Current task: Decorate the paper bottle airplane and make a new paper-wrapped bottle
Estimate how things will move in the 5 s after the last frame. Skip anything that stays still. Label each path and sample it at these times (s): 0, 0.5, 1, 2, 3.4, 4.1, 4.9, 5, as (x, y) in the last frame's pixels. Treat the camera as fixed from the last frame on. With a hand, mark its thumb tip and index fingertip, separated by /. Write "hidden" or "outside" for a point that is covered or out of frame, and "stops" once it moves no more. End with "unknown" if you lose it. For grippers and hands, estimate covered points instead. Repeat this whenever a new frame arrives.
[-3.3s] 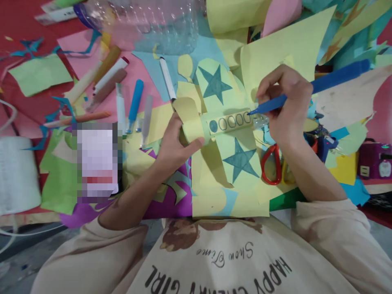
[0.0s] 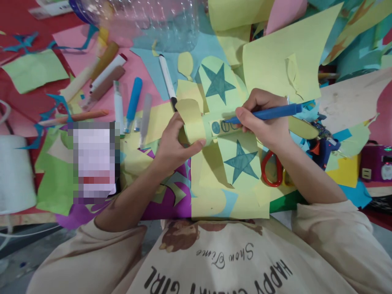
blue marker: (263, 115) (262, 118) (262, 116) (274, 109) (263, 117) stops
right hand: (230, 109)/(249, 122) (228, 116)/(247, 128) (225, 111)/(251, 121) (233, 105)/(248, 118) (223, 117)/(247, 126) (227, 115)/(243, 126) (225, 120)/(246, 129) (225, 118)/(247, 127)

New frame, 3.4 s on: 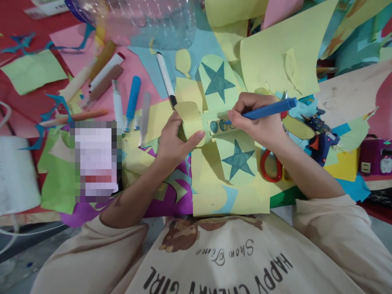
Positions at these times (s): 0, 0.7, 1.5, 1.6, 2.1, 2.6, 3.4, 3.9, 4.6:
blue marker: (261, 113) (263, 111) (260, 113) (261, 112) (259, 111) (262, 112) (261, 111) (262, 112) (270, 104)
right hand: (221, 113)/(245, 121) (226, 111)/(242, 121) (223, 117)/(244, 125) (223, 114)/(245, 123) (224, 108)/(244, 119) (226, 113)/(245, 123) (227, 109)/(248, 120) (228, 116)/(248, 124) (231, 106)/(250, 117)

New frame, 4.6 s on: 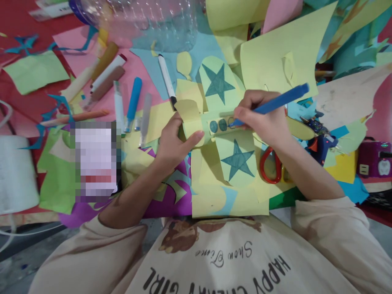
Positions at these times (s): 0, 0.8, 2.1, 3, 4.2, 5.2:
blue marker: (269, 106) (264, 113) stops
left hand: (203, 132)/(196, 117) (196, 129)/(193, 114) stops
right hand: (231, 107)/(250, 119) (230, 105)/(249, 121) (228, 110)/(245, 123) (227, 113)/(249, 125) (231, 107)/(248, 121) (229, 115)/(250, 123)

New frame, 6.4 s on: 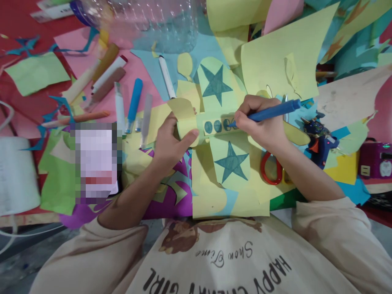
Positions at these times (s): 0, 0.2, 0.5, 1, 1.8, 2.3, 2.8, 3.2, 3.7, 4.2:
right hand: (232, 114)/(246, 125) (230, 118)/(248, 126) (233, 106)/(252, 120) (235, 112)/(254, 123) (238, 107)/(252, 123) (237, 112)/(254, 122) (234, 110)/(254, 122) (236, 111)/(253, 122) (235, 117)/(255, 124) (231, 120)/(250, 128)

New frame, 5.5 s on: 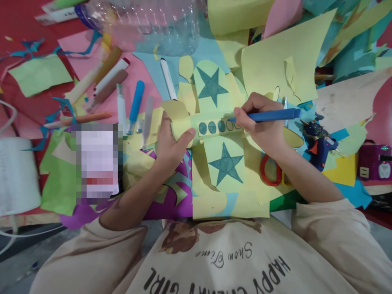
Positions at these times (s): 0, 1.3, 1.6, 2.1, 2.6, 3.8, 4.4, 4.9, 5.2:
blue marker: (265, 116) (268, 112) (267, 112) (268, 113) (271, 109) (268, 111) (271, 109) (267, 112) (269, 112)

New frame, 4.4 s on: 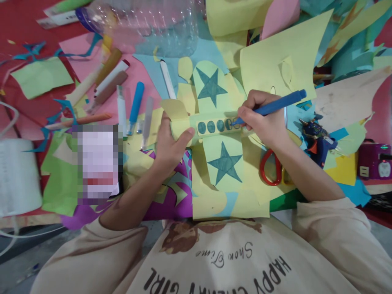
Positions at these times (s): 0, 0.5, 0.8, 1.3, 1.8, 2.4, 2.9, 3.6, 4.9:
blue marker: (269, 109) (265, 112) (267, 112) (270, 108) (266, 111) (269, 110) (268, 110) (269, 109) (281, 106)
right hand: (235, 110)/(254, 120) (236, 110)/(252, 121) (236, 112)/(254, 122) (238, 110)/(255, 121) (237, 109)/(254, 121) (235, 115)/(256, 121) (237, 109)/(256, 121) (234, 112)/(257, 120) (236, 99)/(254, 116)

